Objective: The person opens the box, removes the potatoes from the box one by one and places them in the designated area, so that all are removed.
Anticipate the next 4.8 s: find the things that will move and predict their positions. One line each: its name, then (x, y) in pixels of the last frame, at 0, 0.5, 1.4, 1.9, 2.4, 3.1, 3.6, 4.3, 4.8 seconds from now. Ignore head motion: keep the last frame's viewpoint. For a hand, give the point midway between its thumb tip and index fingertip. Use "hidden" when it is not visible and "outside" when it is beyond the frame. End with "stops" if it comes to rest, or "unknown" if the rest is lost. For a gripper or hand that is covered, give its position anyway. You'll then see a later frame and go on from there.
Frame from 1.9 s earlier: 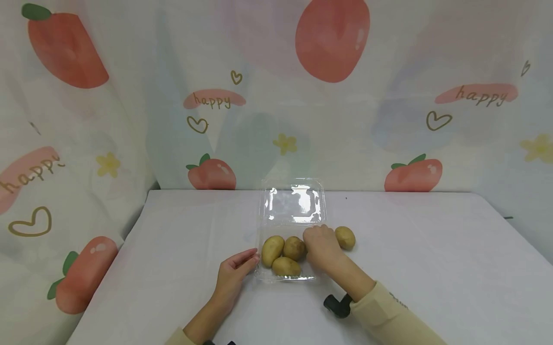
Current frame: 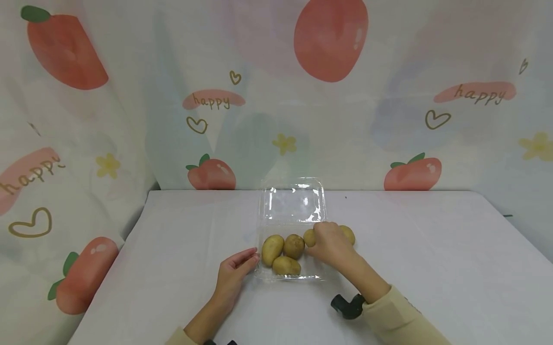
small yellow potato: (310, 238) (311, 236) (317, 231) (325, 228) (335, 224) (352, 222) (361, 223) (363, 228) (365, 231)
right hand: (324, 245) (323, 242) (326, 234) (333, 230) (344, 226) (360, 224) (369, 225) (372, 231) (375, 234)

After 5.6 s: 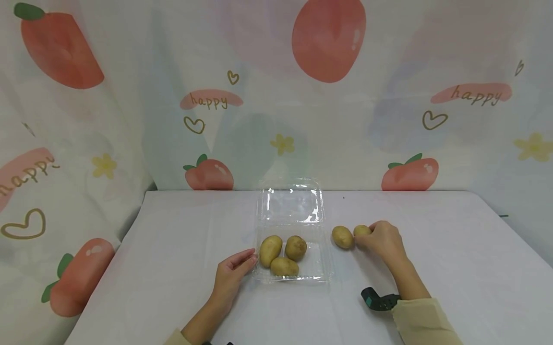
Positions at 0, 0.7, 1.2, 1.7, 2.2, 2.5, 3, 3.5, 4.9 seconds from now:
right hand: (372, 237) (374, 236) (373, 236) (374, 236) (377, 231) (366, 228) (335, 231) (317, 241) (303, 247)

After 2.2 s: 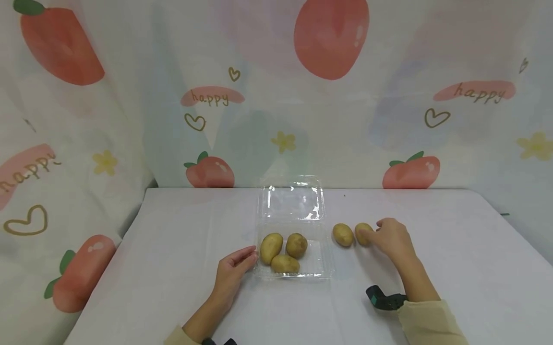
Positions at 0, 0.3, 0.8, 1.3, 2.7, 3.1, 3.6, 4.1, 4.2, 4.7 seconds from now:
right hand: (378, 229) (367, 226) (336, 229) (318, 238) (304, 245) (303, 244) (302, 244) (302, 243) (302, 241) (307, 240)

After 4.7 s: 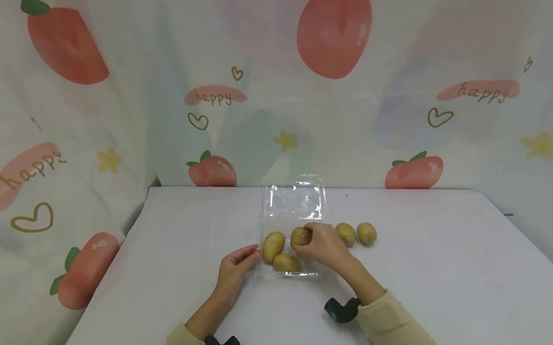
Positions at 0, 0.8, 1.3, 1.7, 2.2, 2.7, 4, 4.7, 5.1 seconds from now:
round brownish potato: (302, 238) (317, 232) (332, 228) (346, 227) (364, 226) (378, 226) (390, 231) (389, 235) (390, 236)
right hand: (309, 239) (323, 233) (339, 228) (353, 226) (370, 225) (385, 224) (397, 230) stops

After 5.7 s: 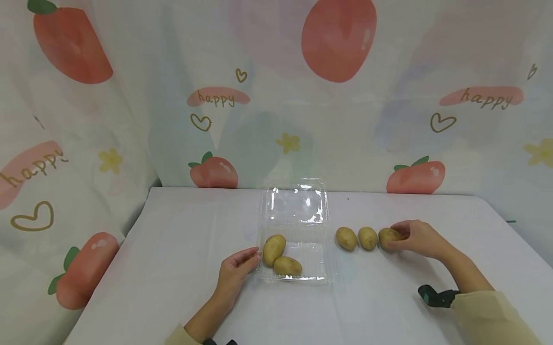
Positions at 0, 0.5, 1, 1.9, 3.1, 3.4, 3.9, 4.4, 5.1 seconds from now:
right hand: (397, 238) (399, 237) (401, 234) (348, 241) (306, 257) (301, 261) (298, 262) (296, 263) (294, 267)

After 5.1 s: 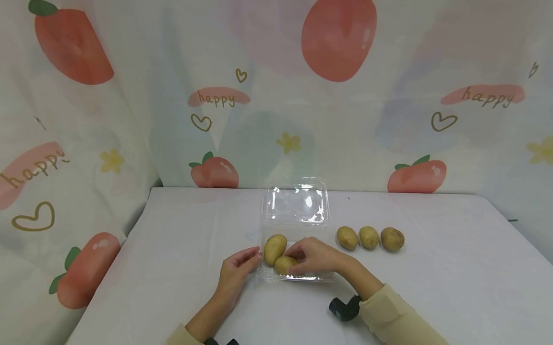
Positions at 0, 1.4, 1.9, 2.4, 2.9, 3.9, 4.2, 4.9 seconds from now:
oblong yellow potato: (288, 265) (291, 255) (301, 247) (316, 244) (331, 242) (356, 251) (357, 254) (358, 261)
right hand: (295, 267) (298, 254) (308, 245) (322, 243) (338, 241) (365, 249) (364, 253) (367, 260)

